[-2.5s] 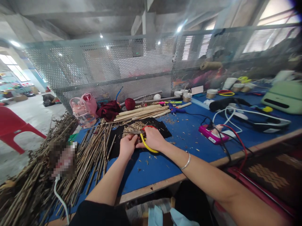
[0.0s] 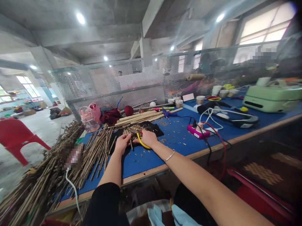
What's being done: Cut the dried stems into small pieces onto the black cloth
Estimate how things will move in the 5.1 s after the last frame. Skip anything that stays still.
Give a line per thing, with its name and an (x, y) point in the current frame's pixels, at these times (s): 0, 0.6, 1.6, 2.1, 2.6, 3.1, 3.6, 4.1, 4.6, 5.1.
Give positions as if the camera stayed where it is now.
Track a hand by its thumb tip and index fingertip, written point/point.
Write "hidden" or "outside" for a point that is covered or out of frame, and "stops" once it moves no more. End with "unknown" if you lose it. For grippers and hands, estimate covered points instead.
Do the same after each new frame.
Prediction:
left hand: (133, 134)/(132, 136) (133, 135)/(133, 136) (135, 136)/(134, 137) (135, 137)/(135, 139) (135, 137)/(136, 139) (136, 137)/(134, 140) (136, 137)/(134, 142) (135, 137)/(134, 143) (134, 136)/(135, 139) (134, 135)/(135, 140)

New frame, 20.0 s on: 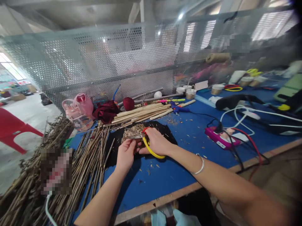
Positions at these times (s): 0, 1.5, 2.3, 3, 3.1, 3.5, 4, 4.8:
scissors with yellow and red handles: (144, 139) (144, 142) (142, 146) (144, 140) (144, 140) (143, 142) (142, 145) (142, 143)
left hand: (138, 140)/(140, 138) (138, 141)/(135, 142) (138, 143)/(135, 145) (133, 139)/(135, 140) (134, 139)/(135, 140) (138, 141)/(141, 145) (137, 143)/(140, 146) (136, 141)/(135, 142)
right hand: (140, 154)/(144, 136) (139, 151)/(148, 143) (136, 156)/(145, 144) (140, 148)/(146, 141) (140, 151)/(146, 140) (138, 157)/(145, 140) (138, 154)/(146, 145) (138, 155)/(146, 143)

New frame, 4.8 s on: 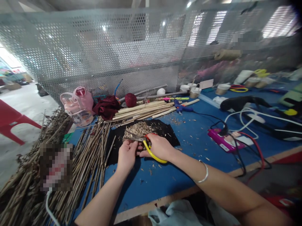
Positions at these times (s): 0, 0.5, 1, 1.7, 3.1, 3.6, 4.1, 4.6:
scissors with yellow and red handles: (145, 142) (145, 144) (144, 144) (146, 142) (146, 142) (151, 137) stops
short dried stem piece: (138, 144) (139, 146) (137, 146) (137, 145) (137, 146) (142, 146) (144, 147) (142, 144)
left hand: (139, 141)/(138, 141) (140, 143)/(142, 144) (138, 143)/(140, 148) (138, 141)/(139, 143) (137, 143)/(138, 148) (145, 148)/(147, 150) (148, 150)/(149, 151) (144, 146)/(146, 151)
right hand: (140, 155)/(148, 142) (138, 156)/(147, 143) (139, 152)/(148, 146) (141, 149)/(149, 145) (140, 152)/(149, 145) (143, 143)/(147, 138) stops

